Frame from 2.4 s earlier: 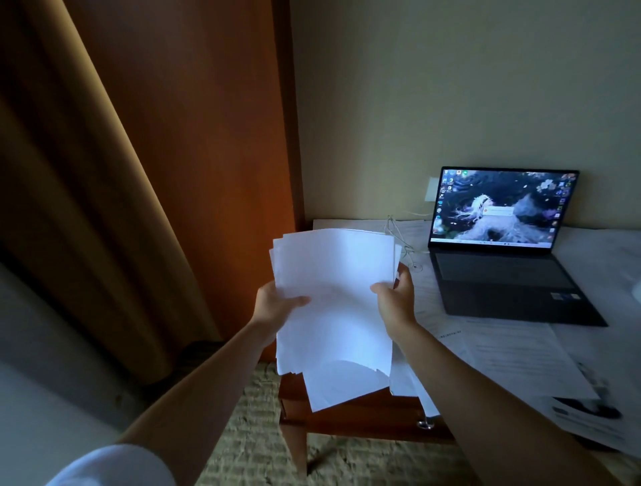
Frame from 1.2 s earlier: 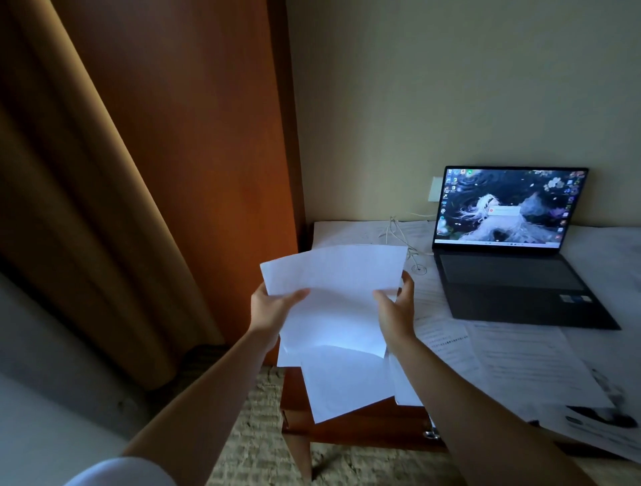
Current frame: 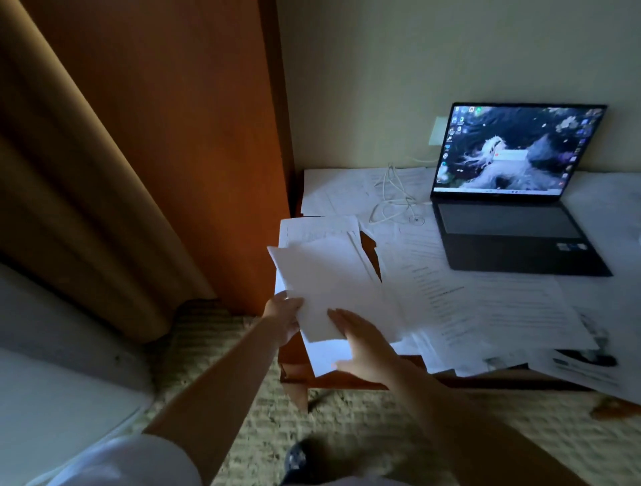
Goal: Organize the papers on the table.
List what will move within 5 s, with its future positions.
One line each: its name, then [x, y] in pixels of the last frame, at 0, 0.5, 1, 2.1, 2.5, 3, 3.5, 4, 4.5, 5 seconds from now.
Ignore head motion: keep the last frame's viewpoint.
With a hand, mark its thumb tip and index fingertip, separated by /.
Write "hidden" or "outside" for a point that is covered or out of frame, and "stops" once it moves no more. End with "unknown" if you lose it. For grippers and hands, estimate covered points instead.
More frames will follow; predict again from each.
stack of white papers: [330, 286] [334, 283] [335, 289] [332, 255] [333, 249] [368, 281] [356, 302] [370, 310] [337, 312] [342, 303]
blank white sheet: [329, 353] [330, 328] [324, 326] hidden hidden hidden hidden hidden hidden hidden
densely printed form sheet: [316, 230] [316, 230] [316, 230] [315, 293] [315, 297] [262, 260] [239, 238] [325, 293] [339, 305] [336, 296]
left hand: [303, 299]/[305, 295] [323, 333]/[317, 337] [308, 305]/[302, 313] [286, 345]/[286, 341] [297, 337]/[292, 339] [239, 317]/[240, 312] [242, 294]/[233, 291] [294, 348]/[288, 345] [302, 348]/[298, 352] [299, 324]/[311, 337]
right hand: [330, 357]/[331, 310] [363, 318]/[373, 281] [337, 342]/[333, 322] [356, 268]/[356, 250] [373, 255]/[372, 239] [402, 303]/[420, 278] [392, 318]/[403, 321] [391, 293]/[393, 297] [393, 330]/[394, 325] [307, 336]/[304, 337]

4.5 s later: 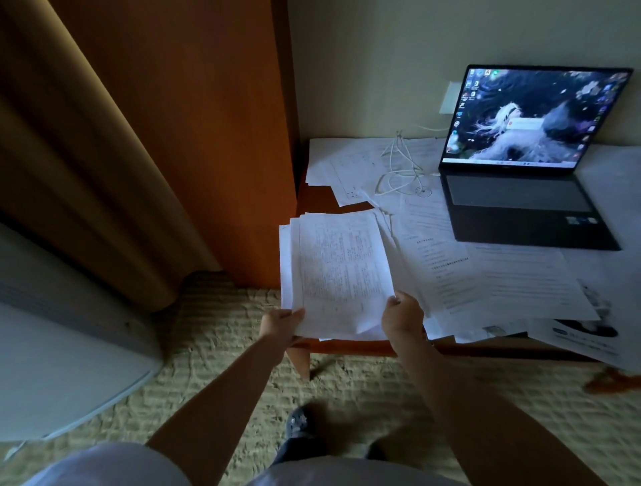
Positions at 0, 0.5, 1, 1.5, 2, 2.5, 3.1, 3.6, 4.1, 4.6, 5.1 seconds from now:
stack of white papers: [340, 279] [345, 269] [342, 269] [335, 274] [342, 272] [344, 269] [341, 289] [337, 285] [313, 297] [317, 261] [327, 212]
densely printed form sheet: [343, 273] [335, 259] [325, 255] [346, 241] [336, 253] [336, 255] [339, 282] [342, 272] [321, 279] [321, 243] [325, 198]
left hand: [305, 312]/[301, 316] [303, 289]/[315, 301] [302, 290]/[316, 300] [293, 304]/[295, 308] [299, 302]/[299, 303] [306, 299]/[311, 296] [296, 295]/[290, 291] [311, 296]/[304, 296] [291, 307]/[286, 307] [281, 257]/[282, 262] [300, 205]/[264, 186]
right hand: [395, 296]/[396, 293] [311, 299]/[307, 301] [309, 293]/[324, 312] [372, 268]/[377, 246] [363, 270]/[360, 271] [333, 285]/[336, 288] [372, 280]/[398, 266] [366, 285]/[387, 276] [352, 292]/[365, 283] [354, 254]/[356, 245] [369, 186]/[394, 164]

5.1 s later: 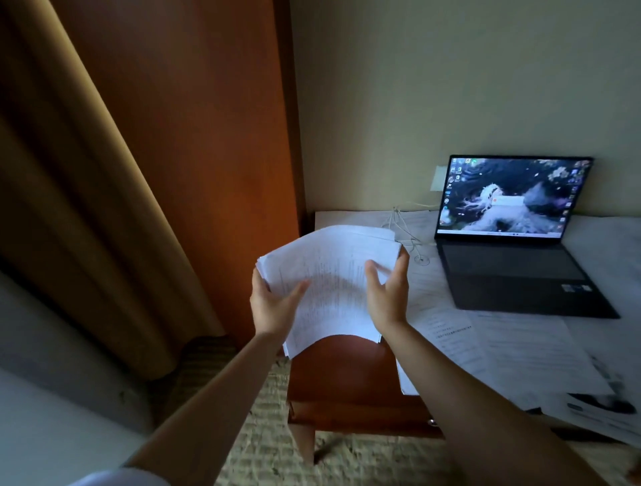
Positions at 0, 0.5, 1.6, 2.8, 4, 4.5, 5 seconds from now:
stack of white papers: [333, 286] [334, 295] [336, 285] [340, 334] [345, 329] stops
densely printed form sheet: [333, 286] [334, 295] [336, 285] [340, 334] [345, 329] stops
bundle of pages with bold headings: [449, 341] [449, 341] [449, 341] [449, 341] [449, 341] [450, 334] [460, 323]
left hand: [308, 279]/[275, 262] [316, 283]/[299, 271] [320, 321]/[307, 310] [293, 345]/[300, 326] [342, 348]/[344, 327] [407, 357]/[411, 353] [427, 319]/[423, 327]
right hand: [370, 262]/[391, 243] [371, 267]/[386, 262] [380, 314]/[380, 300] [385, 352]/[388, 336] [387, 354]/[385, 337] [452, 356]/[448, 342] [446, 340]/[441, 349]

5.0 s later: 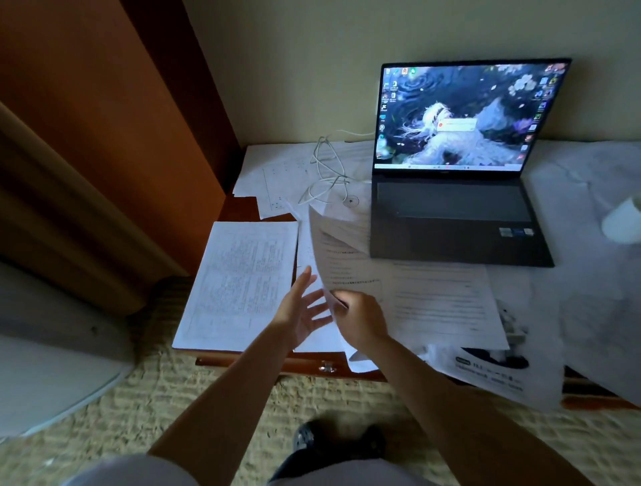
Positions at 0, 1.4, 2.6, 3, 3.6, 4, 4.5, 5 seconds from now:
bundle of pages with bold headings: [346, 276] [331, 309] [310, 297] [299, 305] [298, 268] [295, 232] [316, 242] [302, 237]
left hand: [311, 271]/[320, 277] [299, 299]/[307, 305] [285, 269]/[302, 284] [266, 259]/[300, 271] [252, 284]/[257, 277] [247, 243]/[242, 231] [266, 247]/[249, 233] [264, 228]/[242, 216]
right hand: [328, 294]/[328, 302] [356, 296]/[352, 282] [297, 292]/[307, 313] [294, 305]/[293, 304] [328, 263]/[349, 248] [340, 228]/[350, 217] [342, 236]/[347, 226] [345, 217]/[361, 185]

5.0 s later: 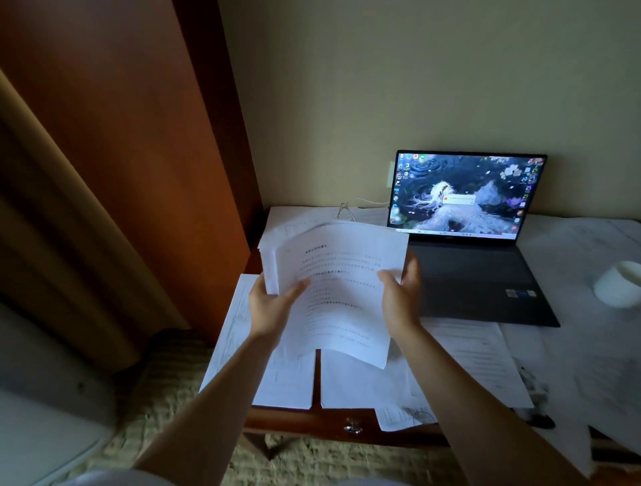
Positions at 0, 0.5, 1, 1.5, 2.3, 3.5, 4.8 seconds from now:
bundle of pages with bold headings: [335, 291] [335, 285] [329, 291] [324, 341] [357, 364] [358, 404] [429, 422]
sheet with lines of text: [479, 361] [479, 361] [479, 361] [479, 361] [480, 362] [365, 402] [477, 445]
left hand: [310, 280]/[290, 269] [319, 295]/[310, 292] [309, 306]/[306, 305] [294, 370]/[295, 351] [329, 391]/[324, 377] [314, 417]/[323, 417] [385, 463]/[389, 439]
right hand: [380, 273]/[394, 247] [381, 284]/[379, 266] [381, 291]/[376, 284] [387, 348]/[402, 337] [440, 398]/[436, 382] [347, 449]/[329, 432] [542, 424]/[536, 418]

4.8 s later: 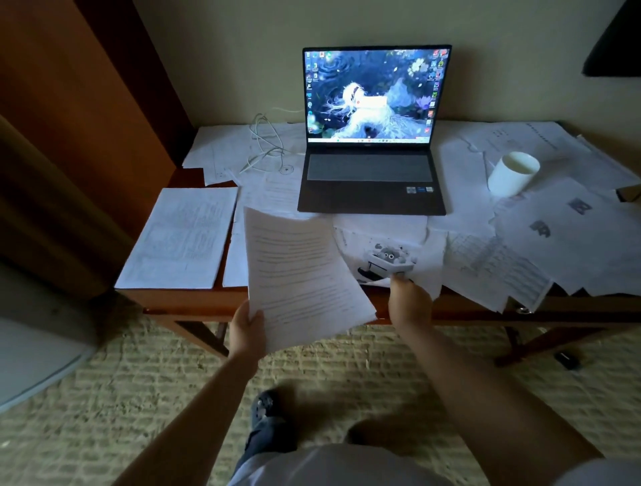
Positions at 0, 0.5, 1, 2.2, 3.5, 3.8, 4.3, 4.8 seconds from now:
bundle of pages with bold headings: [301, 286] [288, 293] [293, 319] [225, 274] [203, 276] [196, 285] [219, 284] [225, 283]
sheet with lines of text: [301, 279] [285, 286] hidden hidden hidden hidden hidden hidden
flyer with cartoon shop picture: [389, 259] [363, 260] [287, 299] [220, 264] [201, 269] [194, 281] [201, 281] hidden
white sheet with torn edge: [237, 259] [237, 259] [237, 259] [268, 241] [293, 278] [305, 271] [231, 232] [188, 258]
left hand: [258, 315]/[265, 299] [252, 328]/[253, 307] [243, 319]/[253, 323] [192, 297]/[195, 284] [174, 306]/[181, 291] [163, 315]/[170, 298] [188, 298]/[195, 285] [185, 274]/[198, 284]
right hand: [398, 284]/[398, 281] [338, 294]/[330, 275] [323, 354]/[306, 346] [296, 276]/[301, 269] [364, 291]/[365, 289] [389, 283]/[386, 290] [294, 271]/[295, 272] [265, 290]/[266, 289]

